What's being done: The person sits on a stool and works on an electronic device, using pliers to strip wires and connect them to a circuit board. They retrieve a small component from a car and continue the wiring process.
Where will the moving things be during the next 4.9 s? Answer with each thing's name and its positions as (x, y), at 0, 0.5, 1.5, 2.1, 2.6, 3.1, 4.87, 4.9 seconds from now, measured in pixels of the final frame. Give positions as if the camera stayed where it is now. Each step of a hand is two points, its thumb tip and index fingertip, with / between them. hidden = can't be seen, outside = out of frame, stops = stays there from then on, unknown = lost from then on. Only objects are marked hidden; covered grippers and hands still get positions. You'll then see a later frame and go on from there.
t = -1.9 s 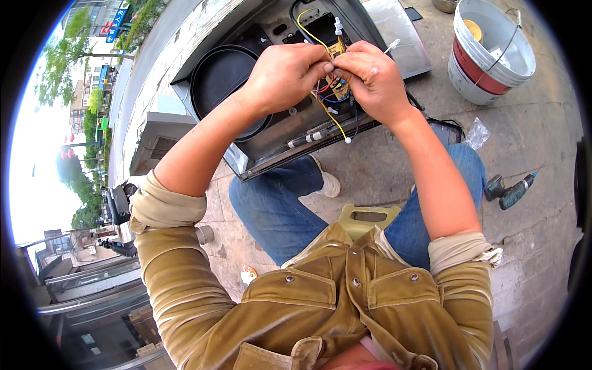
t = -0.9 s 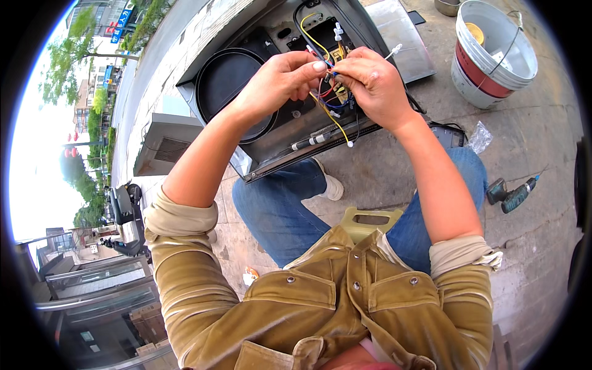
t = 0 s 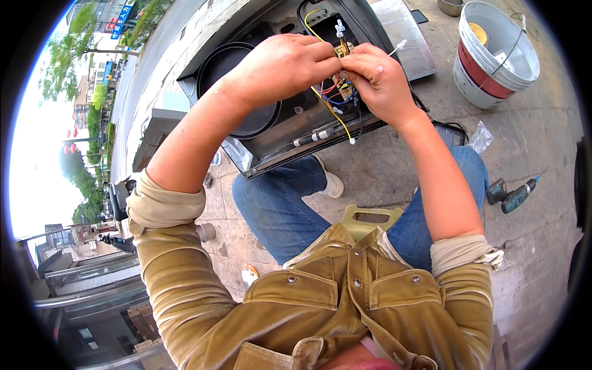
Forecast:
blue and black wire bundle: (339, 70) (332, 67) (337, 75) (334, 73) (333, 69) (349, 72) (345, 82) (346, 82)
left hand: (316, 72)/(331, 65) (323, 63)/(321, 71) (322, 73)/(329, 64) (323, 73)/(326, 63) (330, 75)/(328, 64) (356, 78)/(346, 63) (339, 84)/(340, 76) (338, 84)/(340, 76)
right hand: (344, 74)/(340, 66) (343, 77)/(338, 70) (343, 76)/(338, 70) (342, 77)/(337, 70) (340, 72)/(339, 65) (351, 66)/(352, 64) (357, 73)/(359, 86) (355, 73)/(358, 89)

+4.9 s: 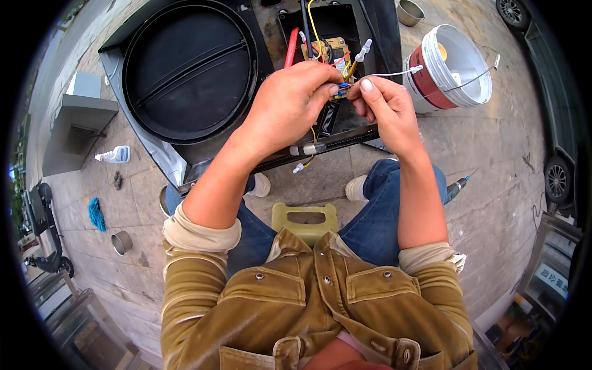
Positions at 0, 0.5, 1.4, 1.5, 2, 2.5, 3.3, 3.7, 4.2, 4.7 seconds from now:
blue and black wire bundle: (342, 88) (339, 90) (305, 105) (303, 106) (300, 113) (335, 83) (352, 83) (347, 80) (348, 74) (348, 70)
small white wire cap: hidden hidden hidden hidden hidden (473, 109) (359, 82) (356, 79) (358, 72) (359, 68)
metal crimping pliers: (313, 148) (313, 148) (313, 148) (313, 148) (313, 148) (313, 148) (313, 148) (313, 148) (371, 128) (422, 113)
left hand: (333, 89)/(337, 80) (329, 90)/(332, 80) (304, 93)/(295, 89) (303, 94)/(286, 93) (296, 98)/(279, 87) (326, 86)/(330, 77) (344, 89)/(346, 77) (344, 85)/(349, 69) (342, 77)/(350, 66) (341, 73)/(350, 62)
right hand: (359, 82)/(351, 98) (347, 84)/(344, 90) (377, 140)/(378, 141) (375, 137)/(377, 138) (382, 139)/(383, 142) (466, 112)/(469, 109) (364, 84)/(360, 75) (358, 77)/(363, 71) (308, 154)/(306, 144) (453, 155)/(452, 139)

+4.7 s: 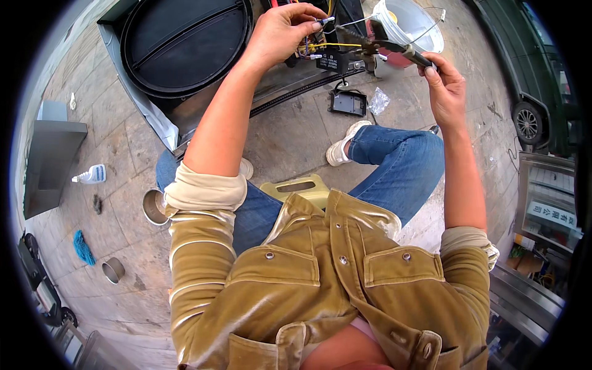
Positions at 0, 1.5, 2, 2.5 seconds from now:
metal crimping pliers: (387, 44) (310, 23) (355, 23) (343, 26)
right hand: (421, 70)/(416, 58) (287, 47)/(300, 20) (350, 36)/(341, 38) (335, 39)/(335, 41)

